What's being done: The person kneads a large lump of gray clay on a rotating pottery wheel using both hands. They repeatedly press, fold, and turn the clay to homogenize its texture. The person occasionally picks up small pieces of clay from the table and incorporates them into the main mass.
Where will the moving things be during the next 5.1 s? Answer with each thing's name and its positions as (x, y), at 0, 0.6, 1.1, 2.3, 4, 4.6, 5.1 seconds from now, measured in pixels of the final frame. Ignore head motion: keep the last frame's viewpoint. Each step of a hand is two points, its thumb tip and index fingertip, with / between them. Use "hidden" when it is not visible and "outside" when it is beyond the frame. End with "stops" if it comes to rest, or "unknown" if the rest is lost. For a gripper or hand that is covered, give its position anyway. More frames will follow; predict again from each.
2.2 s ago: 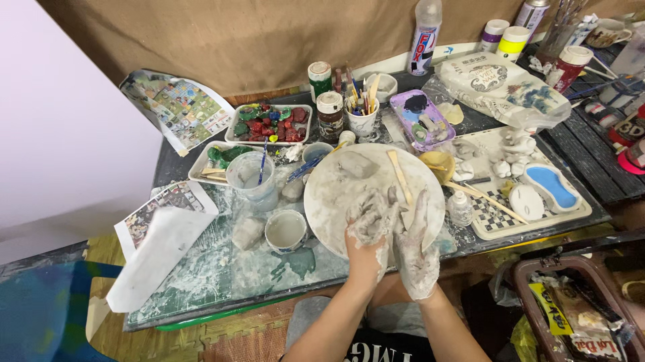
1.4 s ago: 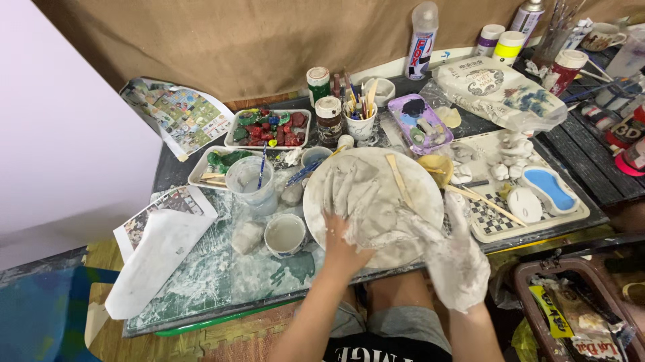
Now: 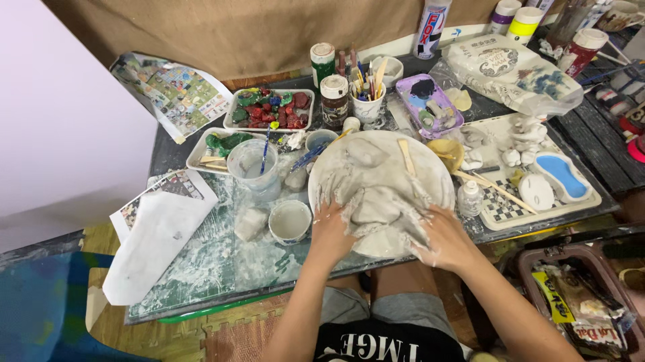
large lump of gray clay: (379, 207) (374, 210) (370, 209) (371, 209) (403, 209) (387, 195) (381, 196)
left hand: (358, 235)/(357, 196) (355, 234)/(351, 206) (360, 238)/(351, 192) (356, 238)/(354, 195) (408, 229)/(401, 204) (376, 192)/(366, 177) (380, 221)/(367, 189)
right hand: (412, 242)/(407, 213) (407, 234)/(399, 206) (388, 242)/(388, 227) (407, 240)/(403, 211) (434, 243)/(424, 207) (439, 223)/(437, 185) (404, 221)/(421, 178)

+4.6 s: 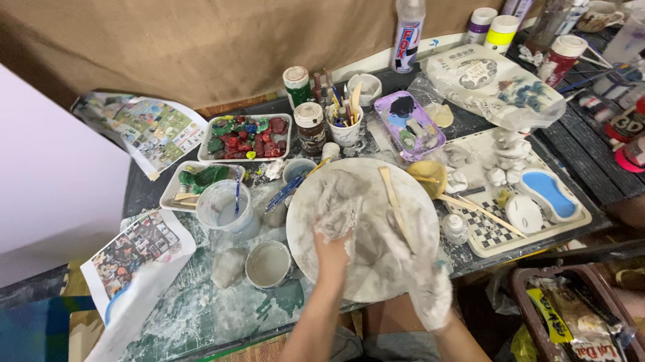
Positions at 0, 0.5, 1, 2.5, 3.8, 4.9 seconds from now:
large lump of gray clay: (367, 236) (359, 233) (355, 240) (351, 246) (345, 261) (345, 263)
left hand: (356, 230)/(345, 213) (363, 261)/(346, 229) (346, 258)/(334, 225) (330, 258)/(328, 227) (340, 274)/(333, 224) (334, 271)/(332, 222)
right hand: (422, 274)/(419, 227) (384, 274)/(398, 228) (411, 276)/(424, 212) (380, 273)/(372, 229) (389, 268)/(383, 225) (391, 283)/(379, 233)

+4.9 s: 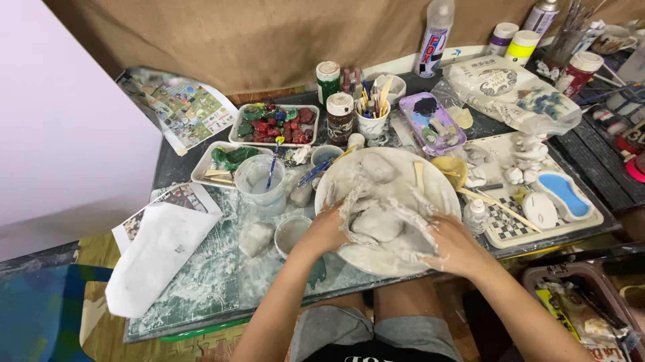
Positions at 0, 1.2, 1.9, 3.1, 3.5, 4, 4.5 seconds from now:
large lump of gray clay: (378, 223) (396, 199) (398, 207) stops
yellow flexible bowl-shaped mold: (450, 171) (450, 171) (450, 171) (450, 164) (469, 130) (430, 176) (392, 223)
left hand: (359, 240)/(360, 195) (362, 217)/(359, 182) (410, 187)/(416, 154) (399, 199)/(411, 165) (405, 193)/(405, 156) (397, 193)/(393, 176) (380, 236)/(365, 208)
right hand: (411, 254)/(404, 207) (531, 162)/(525, 141) (447, 148)/(449, 136) (469, 165)/(479, 149) (476, 144)/(480, 134) (440, 214)/(446, 193) (402, 246)/(405, 213)

